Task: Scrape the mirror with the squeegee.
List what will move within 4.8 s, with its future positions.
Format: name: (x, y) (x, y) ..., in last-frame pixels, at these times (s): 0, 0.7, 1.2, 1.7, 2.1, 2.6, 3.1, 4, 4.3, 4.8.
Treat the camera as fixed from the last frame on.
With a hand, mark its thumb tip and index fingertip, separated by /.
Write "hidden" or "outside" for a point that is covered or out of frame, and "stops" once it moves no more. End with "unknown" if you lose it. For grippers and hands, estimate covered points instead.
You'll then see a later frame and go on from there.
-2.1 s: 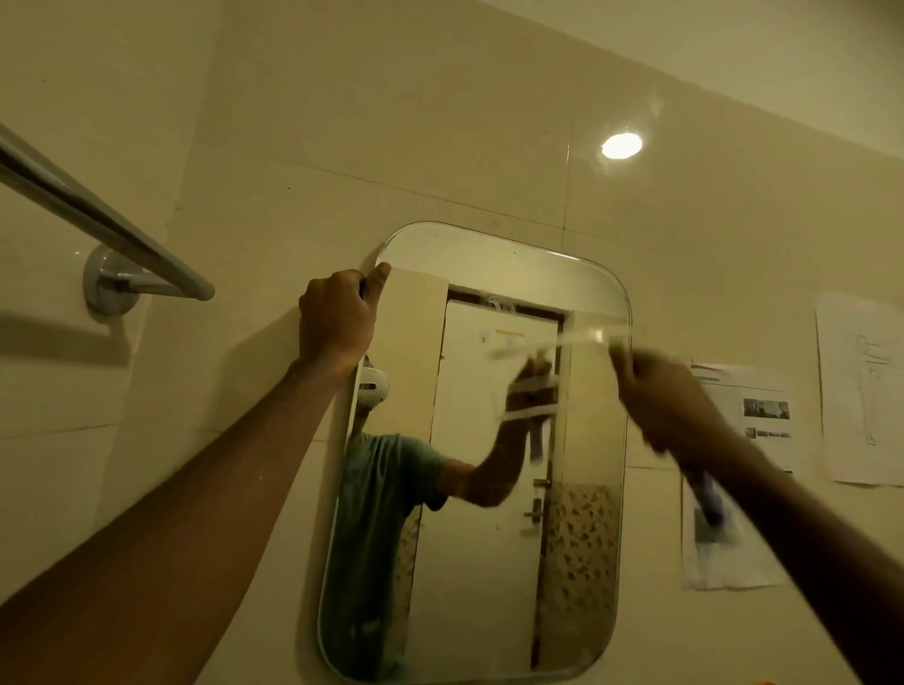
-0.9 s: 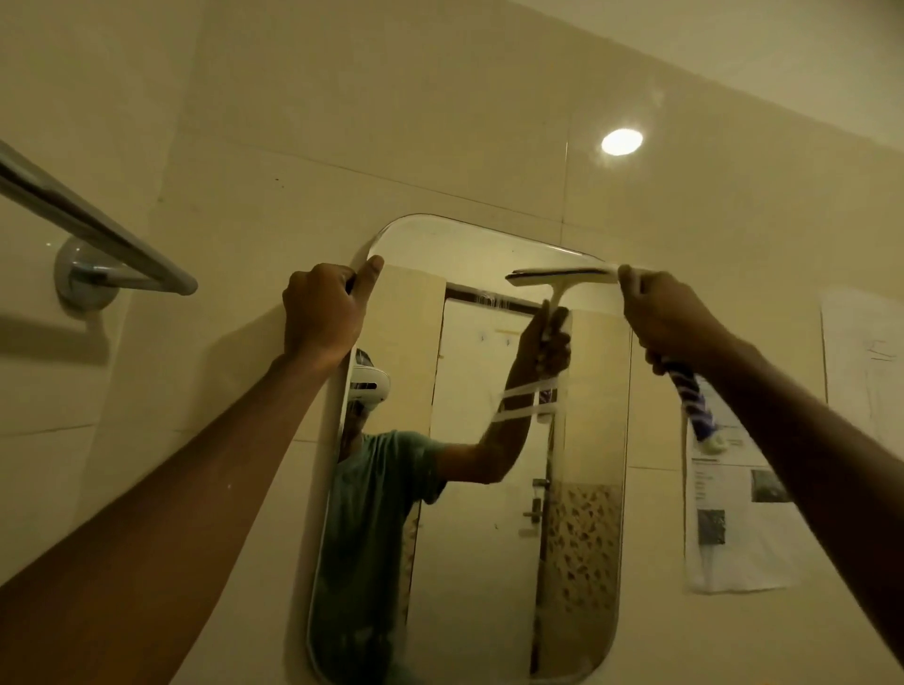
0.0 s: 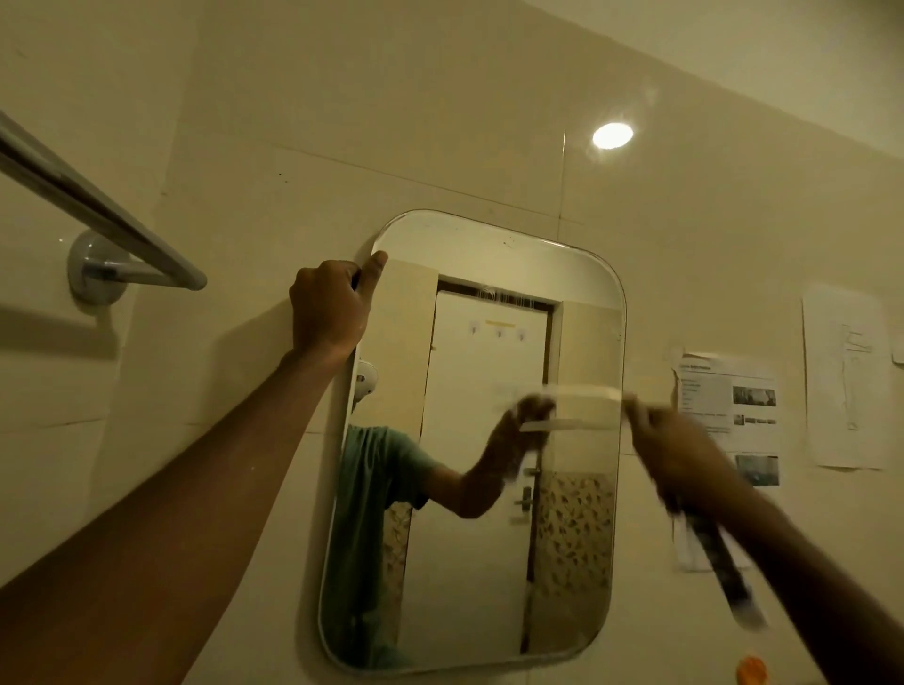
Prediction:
white squeegee with blue striped handle: (653, 438) (567, 270) (564, 290) (589, 311) (570, 402) (505, 349) (479, 489) (431, 496) (536, 371) (560, 397)
left hand: (381, 252)/(361, 301) (378, 250)/(356, 301) (360, 233)/(357, 294) (359, 240)/(358, 291) (359, 235)/(357, 298) (339, 227)/(366, 295) (353, 255)/(358, 306) (350, 262)/(358, 317) (357, 293)/(354, 339) (353, 315)/(346, 359)
right hand: (618, 400)/(619, 443) (550, 230)/(550, 272) (540, 247)/(546, 296) (569, 275)/(569, 316) (553, 360)/(545, 409) (483, 322)/(480, 352) (452, 465)/(448, 500) (402, 491)/(405, 506) (518, 334)/(514, 377) (546, 357)/(538, 405)

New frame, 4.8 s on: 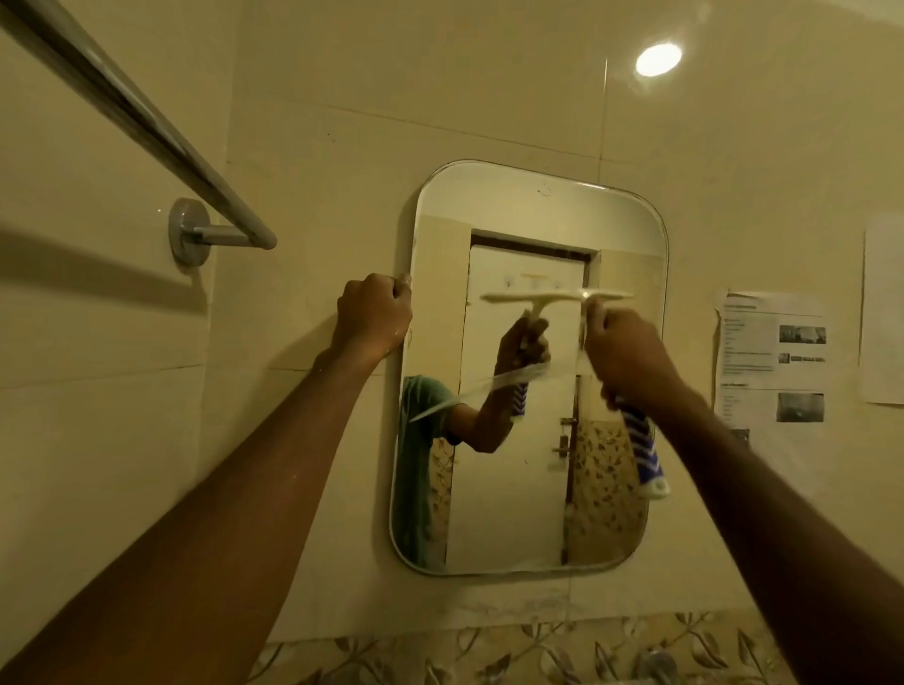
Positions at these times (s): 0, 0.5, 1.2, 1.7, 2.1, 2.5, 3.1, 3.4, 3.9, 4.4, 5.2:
white squeegee with blue striped handle: (602, 336) (647, 327) (650, 444) (631, 474) (639, 447) (600, 400) (538, 452) (545, 437) (506, 440) (550, 453) (563, 530)
left hand: (404, 268)/(399, 309) (408, 278)/(397, 311) (409, 280)/(399, 316) (409, 287)/(399, 322) (406, 320)/(398, 351) (409, 324)/(397, 364) (406, 325)/(392, 364) (406, 324)/(401, 359) (403, 327)/(404, 358) (406, 349)/(397, 388) (406, 357)/(396, 396)
right hand: (587, 299)/(580, 345) (630, 288)/(624, 335) (637, 423)/(625, 470) (619, 464)/(603, 499) (630, 432)/(611, 469) (598, 371)/(581, 416) (535, 439)/(517, 475) (540, 403)/(524, 450) (492, 406)/(483, 446) (537, 421)/(527, 467) (558, 511)/(537, 551)

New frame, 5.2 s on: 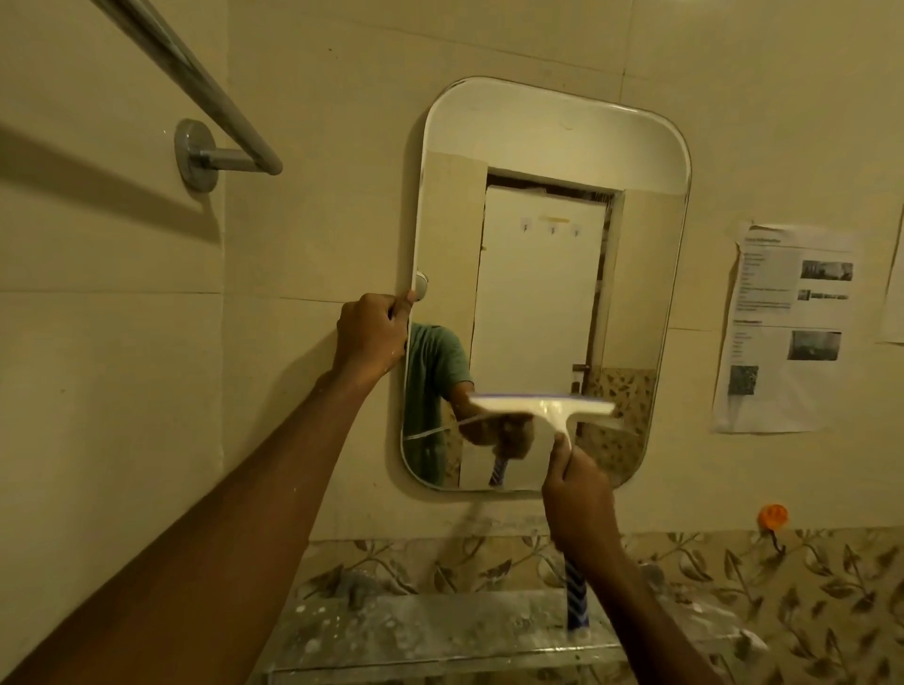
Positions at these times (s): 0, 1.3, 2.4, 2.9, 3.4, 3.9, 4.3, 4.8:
white squeegee with blue striped handle: (562, 449) (660, 240) (613, 334) (621, 345) (663, 381) (662, 432) (626, 436) (558, 394)
left hand: (414, 287)/(405, 325) (424, 181)/(417, 195) (424, 216)/(410, 225) (415, 283)/(406, 314) (415, 291)/(407, 313) (412, 298)/(404, 307) (414, 298)/(406, 316) (404, 267)/(409, 325)
right hand: (558, 433)/(537, 468) (647, 207)/(639, 247) (604, 309)/(588, 355) (617, 313)/(598, 358) (657, 351)/(634, 395) (662, 406)/(638, 447) (620, 411)/(597, 448) (553, 364)/(536, 411)

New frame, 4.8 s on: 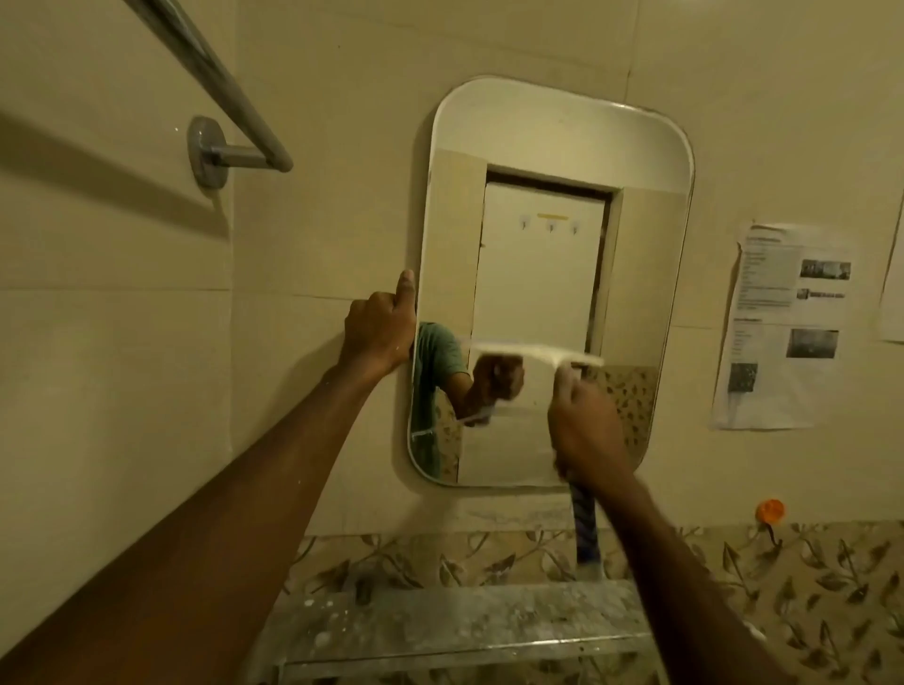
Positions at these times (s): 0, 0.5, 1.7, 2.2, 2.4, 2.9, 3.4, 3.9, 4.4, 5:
white squeegee with blue striped handle: (565, 393) (530, 392) (509, 451) (508, 467) (516, 410) (567, 410) (609, 445) (606, 483) (621, 497) (616, 502)
left hand: (413, 267)/(416, 323) (399, 264)/(416, 325) (416, 309)/(415, 322) (416, 319)/(412, 333) stops
right hand: (560, 363)/(543, 409) (515, 363)/(504, 405) (504, 431)/(489, 472) (504, 448)/(487, 490) (513, 391)/(494, 425) (565, 390)/(541, 424) (612, 421)/(586, 460) (611, 460)/(584, 496) (638, 476)/(605, 492) (635, 480)/(603, 487)

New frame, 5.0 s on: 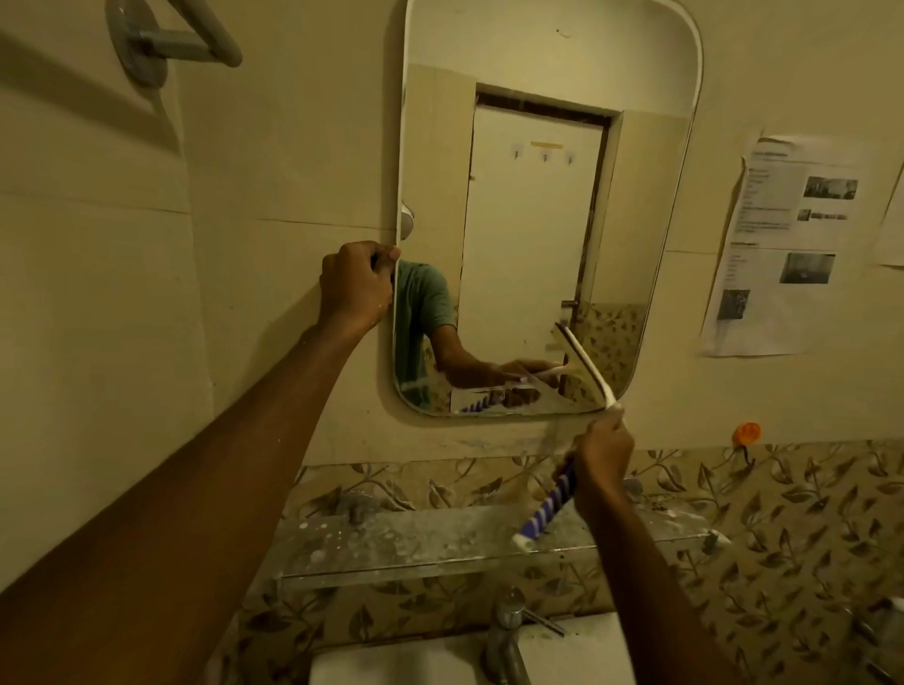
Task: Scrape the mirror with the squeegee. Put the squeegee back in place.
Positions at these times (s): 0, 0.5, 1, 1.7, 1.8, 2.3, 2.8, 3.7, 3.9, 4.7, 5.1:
white squeegee with blue striped handle: (600, 427) (481, 460) (469, 463) (490, 450) (483, 433) (472, 445) (488, 486) (617, 478) (697, 521) outside outside
left hand: (395, 243)/(392, 258) (395, 244)/(393, 258) (397, 244)/(394, 258) (395, 246)/(393, 252) (394, 247)/(390, 253) (394, 248)/(391, 252) (391, 282)/(392, 297) (501, 430)/(486, 413) (579, 483)/(556, 458) outside outside
right hand: (620, 405)/(588, 413) (495, 440)/(455, 469) (477, 441)/(441, 478) (489, 434)/(476, 478) (480, 413)/(469, 458) (470, 430)/(458, 472) (484, 465)/(478, 521) (617, 453)/(605, 500) (697, 497)/(694, 543) outside outside

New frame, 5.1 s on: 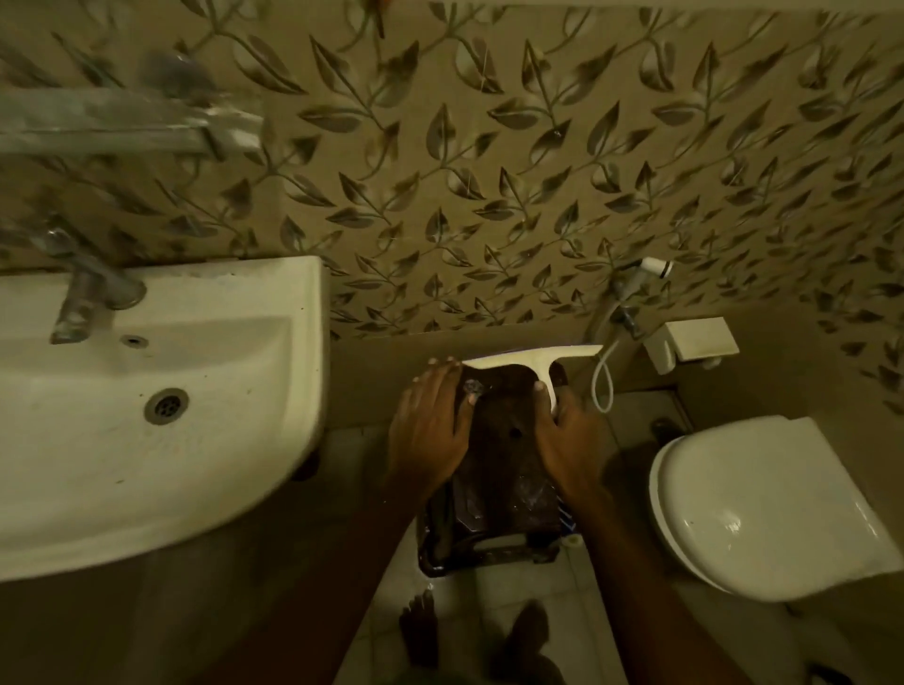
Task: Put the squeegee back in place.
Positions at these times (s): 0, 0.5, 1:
white squeegee with blue striped handle: (547, 395) (526, 399) (525, 406)
left hand: (471, 396)/(457, 365) (490, 392)/(476, 379) (493, 403)/(480, 388)
right hand: (545, 380)/(546, 388) (520, 392)/(524, 396) (523, 394)/(523, 403)

